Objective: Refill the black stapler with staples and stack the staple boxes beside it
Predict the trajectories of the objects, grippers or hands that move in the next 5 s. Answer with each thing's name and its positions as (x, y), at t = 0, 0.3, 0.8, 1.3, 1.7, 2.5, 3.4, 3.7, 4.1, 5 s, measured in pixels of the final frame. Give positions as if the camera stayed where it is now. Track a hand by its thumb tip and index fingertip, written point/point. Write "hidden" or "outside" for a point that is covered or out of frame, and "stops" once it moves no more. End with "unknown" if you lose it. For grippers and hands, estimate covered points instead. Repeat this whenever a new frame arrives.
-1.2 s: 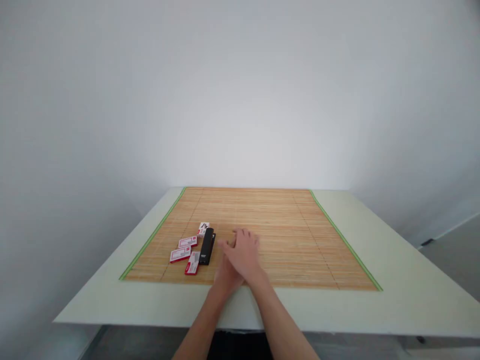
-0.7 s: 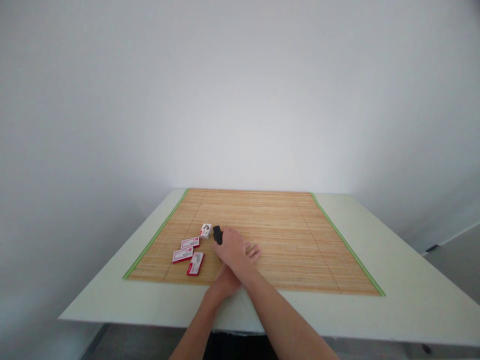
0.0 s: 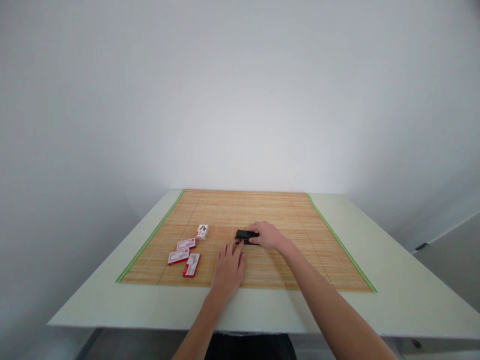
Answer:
black stapler: (247, 237) (243, 235) (259, 237) stops
red and white staple box: (191, 265) (191, 265) (191, 265) (192, 263) (242, 265) (253, 262) (244, 263) (243, 262) (244, 262) (254, 262)
left hand: (243, 254)/(245, 241) (245, 255)/(246, 242) (244, 256)/(246, 241) (205, 268)/(195, 260) (234, 272)/(236, 262) (244, 270)/(242, 259) (245, 270)/(243, 258) (245, 270)/(243, 259) (245, 270)/(242, 258) (250, 270)/(249, 258)
right hand: (251, 239)/(247, 234) (238, 239)/(241, 232) (284, 232)/(281, 230) (298, 248)/(298, 238) (271, 272)/(268, 265) (263, 268)/(259, 258) (249, 264)/(252, 261) (250, 262)/(252, 260) (255, 258)/(255, 256) (263, 268)/(262, 262)

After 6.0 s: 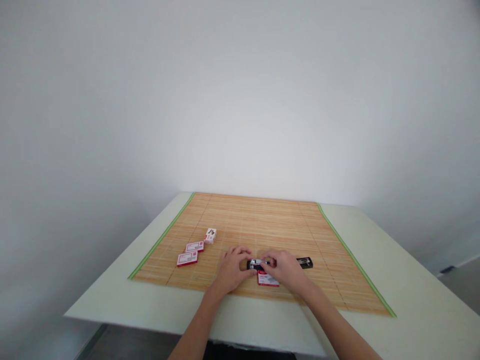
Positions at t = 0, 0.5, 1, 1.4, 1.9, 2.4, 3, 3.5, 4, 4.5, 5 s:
black stapler: (275, 264) (274, 264) (276, 266) (277, 264) (259, 260) (273, 262) (278, 265) (269, 268) stops
red and white staple box: (268, 279) (268, 279) (268, 279) (268, 279) (268, 279) (268, 279) (250, 270) (261, 275) (262, 284) stops
red and white staple box: (194, 246) (194, 246) (194, 246) (194, 246) (194, 246) (194, 246) (194, 246) (194, 246) (198, 245) (202, 244) (260, 273)
left hand: (258, 271)/(255, 262) (258, 271)/(255, 261) (257, 273)/(255, 261) (257, 273)/(255, 261) (258, 272)/(255, 261) (254, 268)/(254, 252) (259, 285)/(254, 255) (268, 294)/(258, 269) (219, 250)/(211, 242) (208, 250)/(200, 237) (257, 287)/(262, 261)
right hand: (263, 263)/(263, 263) (266, 267)/(268, 266) (296, 253)/(300, 248) (298, 258)/(295, 254) (257, 267)/(258, 261) (270, 257)/(270, 246) (280, 257)/(276, 254) (271, 261)/(265, 262) (276, 261)/(274, 254) (274, 262)/(272, 256) (273, 264)/(268, 258)

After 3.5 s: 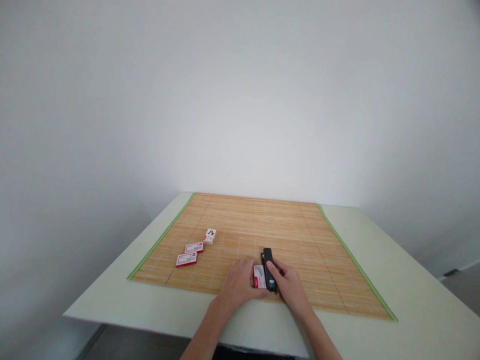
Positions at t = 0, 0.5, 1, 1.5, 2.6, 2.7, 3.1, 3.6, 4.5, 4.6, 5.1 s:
red and white staple box: (194, 247) (197, 246) (201, 244) (259, 275) (260, 280) (260, 280) (260, 280) (260, 280) (260, 280) (260, 280) hidden
red and white staple box: (186, 259) (186, 259) (186, 259) (186, 259) (207, 275) (210, 275) (241, 271) (260, 273) stops
small white printed staple box: (210, 236) (210, 236) (210, 236) (210, 236) (210, 236) (210, 236) (210, 236) (210, 236) (243, 246) (247, 247) (259, 255)
left hand: (267, 296)/(258, 271) (218, 251)/(211, 243) (207, 251)/(200, 237) (257, 289)/(262, 263) (210, 283)/(207, 256) (211, 290)/(211, 259) (244, 288)/(240, 264) (265, 293)/(262, 265) unknown
right hand: (271, 263)/(265, 263) (276, 263)/(274, 256) (274, 264)/(272, 258) (272, 266)/(268, 260) (274, 265)/(274, 256) (274, 265)/(274, 256) (273, 266)/(271, 257) (272, 267)/(268, 260) (280, 269)/(277, 258) (280, 274)/(277, 260) (267, 291)/(272, 262)

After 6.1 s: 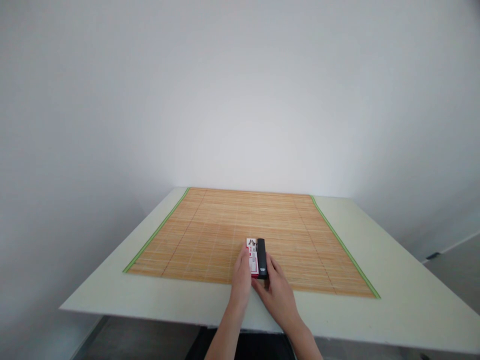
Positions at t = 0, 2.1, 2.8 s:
black stapler: (262, 258) (319, 251) (319, 254)
red and white staple box: (254, 263) (312, 258) (312, 260)
small white printed staple box: (251, 245) (303, 241) (303, 243)
left hand: (247, 250)/(250, 242) (278, 254)/(281, 239) (245, 252)/(248, 239)
right hand: (258, 279)/(265, 253) (327, 269)/(331, 247) (258, 252)/(257, 237)

